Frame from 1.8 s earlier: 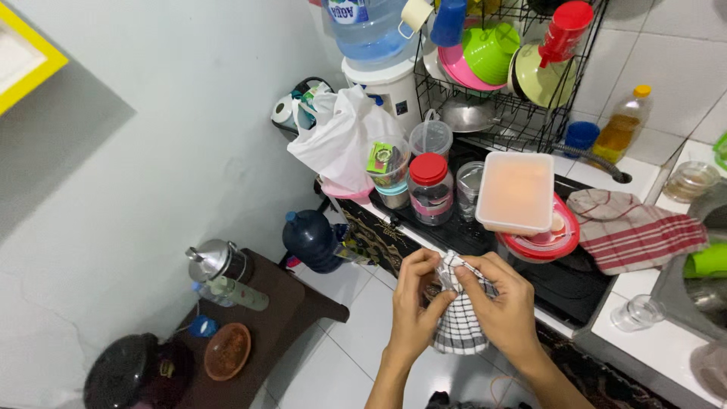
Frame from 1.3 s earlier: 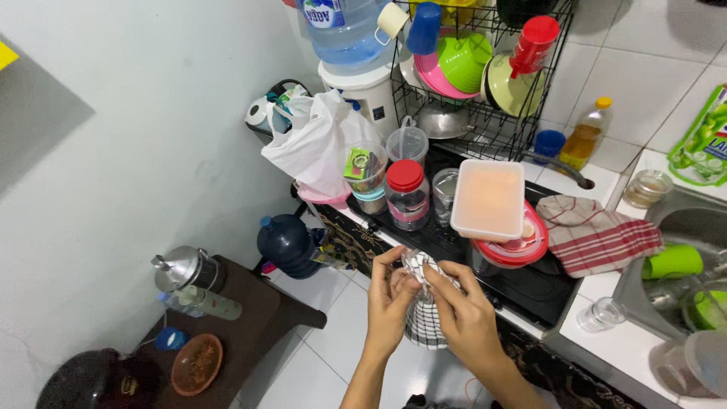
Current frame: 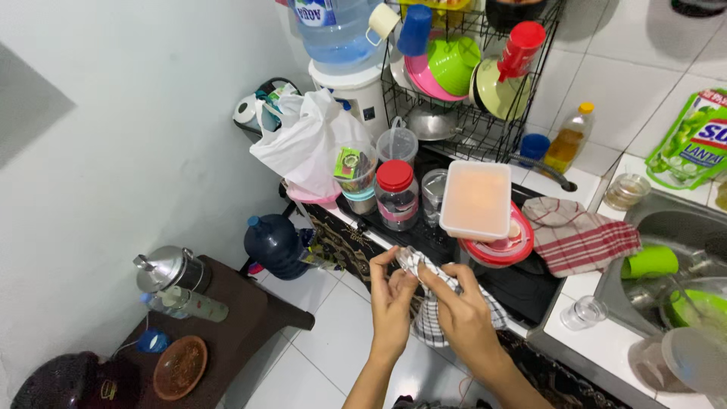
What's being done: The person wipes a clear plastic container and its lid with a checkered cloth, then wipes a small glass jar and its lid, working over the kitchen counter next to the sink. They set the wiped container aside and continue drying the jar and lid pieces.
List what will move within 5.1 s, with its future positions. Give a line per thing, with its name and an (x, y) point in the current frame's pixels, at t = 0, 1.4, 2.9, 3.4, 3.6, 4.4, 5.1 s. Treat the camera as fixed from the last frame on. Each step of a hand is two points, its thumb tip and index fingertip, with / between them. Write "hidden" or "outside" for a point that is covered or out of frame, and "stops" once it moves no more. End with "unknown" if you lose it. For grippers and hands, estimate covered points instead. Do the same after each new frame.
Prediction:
black and white checkered cloth: (433, 309) (453, 318) (418, 324) (409, 320) (416, 308) (430, 304) (416, 336)
small clear jar lid: (406, 264) (424, 279) (395, 264) (398, 267) (398, 262) (407, 263) (409, 269)
left hand: (413, 274)/(400, 250) (407, 274)/(424, 270) (393, 255)/(389, 260) (391, 258)/(390, 262) (396, 258)/(395, 260) (385, 251)/(408, 255) (405, 266)/(409, 246)
right hand: (445, 293)/(424, 267) (451, 276)/(437, 256) (428, 309)/(407, 271) (424, 308)/(404, 268) (426, 295)/(408, 255) (451, 288)/(431, 256) (429, 295)/(412, 276)

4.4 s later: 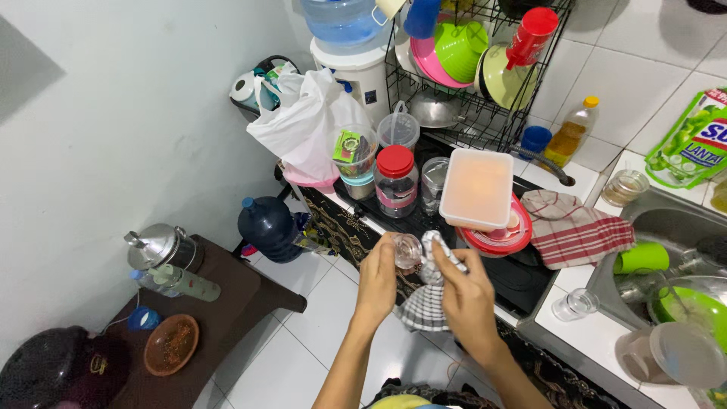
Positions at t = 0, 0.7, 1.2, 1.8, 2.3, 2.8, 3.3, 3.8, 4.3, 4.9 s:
black and white checkered cloth: (428, 293) (412, 324) (424, 305) (431, 318) (446, 304) (450, 312) (449, 301) (453, 303) (455, 309) (453, 300)
small clear jar lid: (407, 251) (410, 257) (411, 258) (418, 257) (428, 259) (429, 254) (436, 248) (440, 247) (441, 250) (432, 253)
left hand: (385, 239)/(408, 244) (406, 255)/(410, 234) (400, 264)/(412, 238) (411, 268)/(420, 238) (422, 273)/(424, 238) (421, 266)/(426, 234) (429, 257)/(437, 226) (435, 253)/(444, 226) (438, 256)/(444, 229) (427, 260)/(435, 234)
right hand: (450, 278)/(432, 245) (428, 285)/(412, 265) (432, 288)/(412, 265) (433, 283)/(417, 263) (456, 286)/(434, 262) (465, 288)/(436, 254) (470, 288)/(442, 249) (471, 285)/(442, 252) (472, 286)/(445, 253) (465, 289)/(439, 251)

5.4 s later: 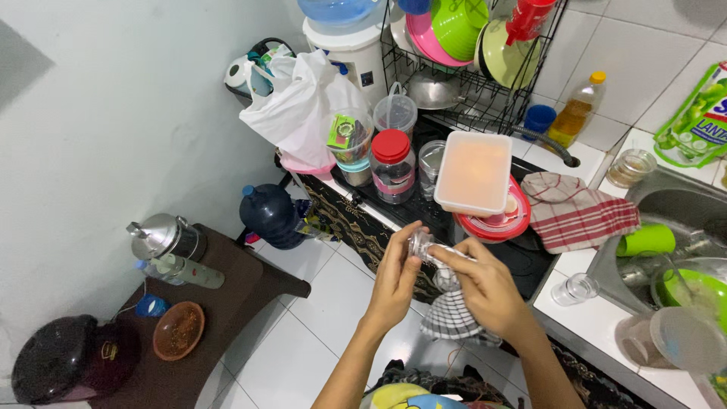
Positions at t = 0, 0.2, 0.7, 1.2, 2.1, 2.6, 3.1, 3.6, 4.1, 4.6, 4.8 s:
black and white checkered cloth: (451, 307) (448, 293) (422, 296) (419, 290) (426, 292) (437, 293) (432, 292) (425, 295) (423, 296) (411, 294) (412, 291)
small clear jar lid: (420, 244) (421, 248) (411, 246) (406, 248) (411, 243) (421, 248) (419, 245) (413, 248) (411, 247) (401, 234) (401, 233)
left hand: (418, 252)/(418, 224) (427, 261)/(416, 230) (417, 258)/(402, 230) (413, 259)/(399, 231) (398, 244)/(414, 227) (415, 250)/(421, 234) (419, 252)/(415, 229) (418, 259)/(407, 230) (416, 255)/(402, 227) (394, 240)/(397, 222) (387, 237)/(402, 223)
right hand: (457, 269)/(433, 244) (463, 263)/(443, 232) (438, 286)/(420, 246) (437, 274)/(412, 234) (443, 267)/(433, 236) (450, 262)/(438, 235) (446, 265)/(432, 234) (439, 266)/(421, 229) (440, 270)/(419, 229) (429, 286)/(404, 248) (431, 286)/(403, 249)

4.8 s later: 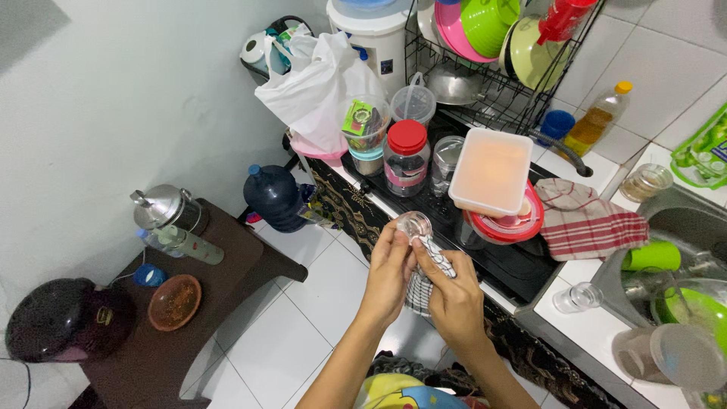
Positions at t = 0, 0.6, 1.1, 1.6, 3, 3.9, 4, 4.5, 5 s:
black and white checkered cloth: (420, 286) (432, 288) (452, 294) (462, 286) (444, 296) (446, 295) (448, 298) (440, 300) (451, 297)
small clear jar lid: (413, 227) (423, 238) (428, 250) (434, 257) (428, 260) (434, 261) (437, 264) (423, 257) (440, 253)
left hand: (399, 230)/(415, 218) (404, 237)/(429, 223) (413, 242)/(435, 237) (420, 254)/(437, 241) (418, 250)/(426, 251) (421, 244)/(431, 247) (425, 248)/(434, 252) (404, 242)/(422, 246) (433, 253)/(448, 238)
right hand: (439, 283)/(416, 244) (454, 261)/(441, 226) (465, 251)/(448, 222) (466, 252)/(462, 230) (435, 256)/(446, 247) (445, 261)/(458, 250) (442, 261)/(458, 252) (436, 268)/(449, 253) (459, 256)/(471, 244)

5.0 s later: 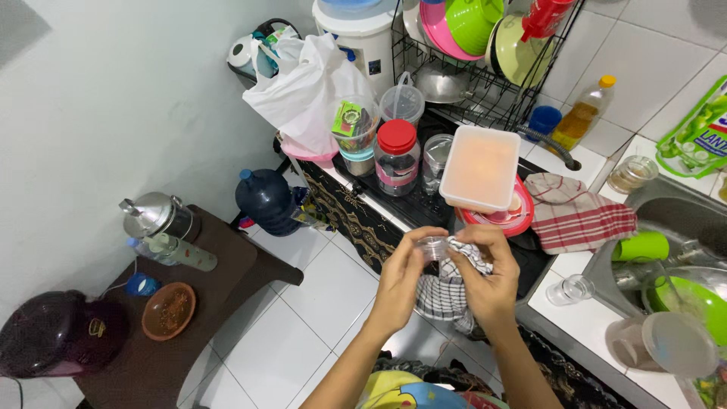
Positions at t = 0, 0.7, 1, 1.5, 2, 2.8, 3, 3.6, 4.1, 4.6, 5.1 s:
black and white checkered cloth: (444, 291) (440, 295) (447, 295) (447, 299) (447, 294) (447, 300) (449, 308) (448, 305) (439, 300) (444, 296) (450, 298)
small clear jar lid: (432, 248) (429, 252) (437, 255) (439, 261) (436, 247) (428, 252) (426, 256) (432, 255) (425, 249) (431, 248) (436, 249)
left hand: (424, 248)/(439, 233) (433, 265)/(428, 240) (439, 268)/(438, 243) (437, 271)/(439, 246) (430, 258)/(434, 230) (429, 260)/(429, 236) (436, 265)/(435, 241) (433, 269)/(434, 244) (422, 258)/(427, 238) (425, 253)/(429, 234) (420, 246)/(429, 232)
right hand: (450, 250)/(461, 238) (448, 256)/(458, 246) (456, 259)/(462, 249) (458, 265)/(466, 255) (455, 255)/(465, 246) (449, 257)/(450, 244) (445, 261)/(444, 248) (450, 256)/(455, 244) (442, 254)/(450, 245) (446, 253)/(453, 244) (453, 254)/(460, 247)

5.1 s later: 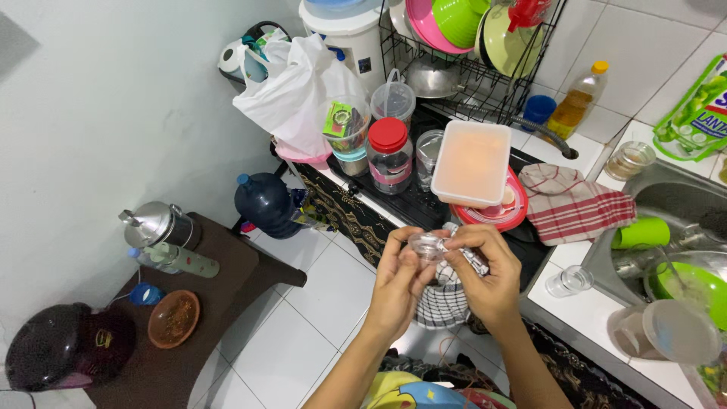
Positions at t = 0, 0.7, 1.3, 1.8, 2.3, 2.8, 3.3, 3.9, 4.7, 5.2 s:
black and white checkered cloth: (443, 295) (437, 293) (437, 294) (435, 293) (419, 302) (428, 301) (454, 255) (439, 302) (436, 307) (429, 308)
small clear jar lid: (427, 247) (418, 239) (422, 241) (419, 245) (415, 251) (424, 255) (421, 252) (436, 264) (430, 267) (423, 263)
left hand: (411, 245)/(420, 230) (414, 247)/(426, 233) (400, 239)/(428, 236) (411, 249)/(426, 228) (407, 252)/(426, 231) (413, 254)/(429, 234) (415, 253)/(429, 232) (415, 253)/(440, 237) (402, 247)/(434, 243) (403, 248)/(433, 244)
right hand: (445, 251)/(451, 244) (439, 255)/(445, 247) (447, 253)/(451, 244) (438, 256)/(451, 241) (432, 250)/(437, 242) (437, 248)/(440, 240) (433, 270)/(426, 259) (452, 252)/(453, 244) (454, 256)/(443, 246) (438, 262)/(427, 251)

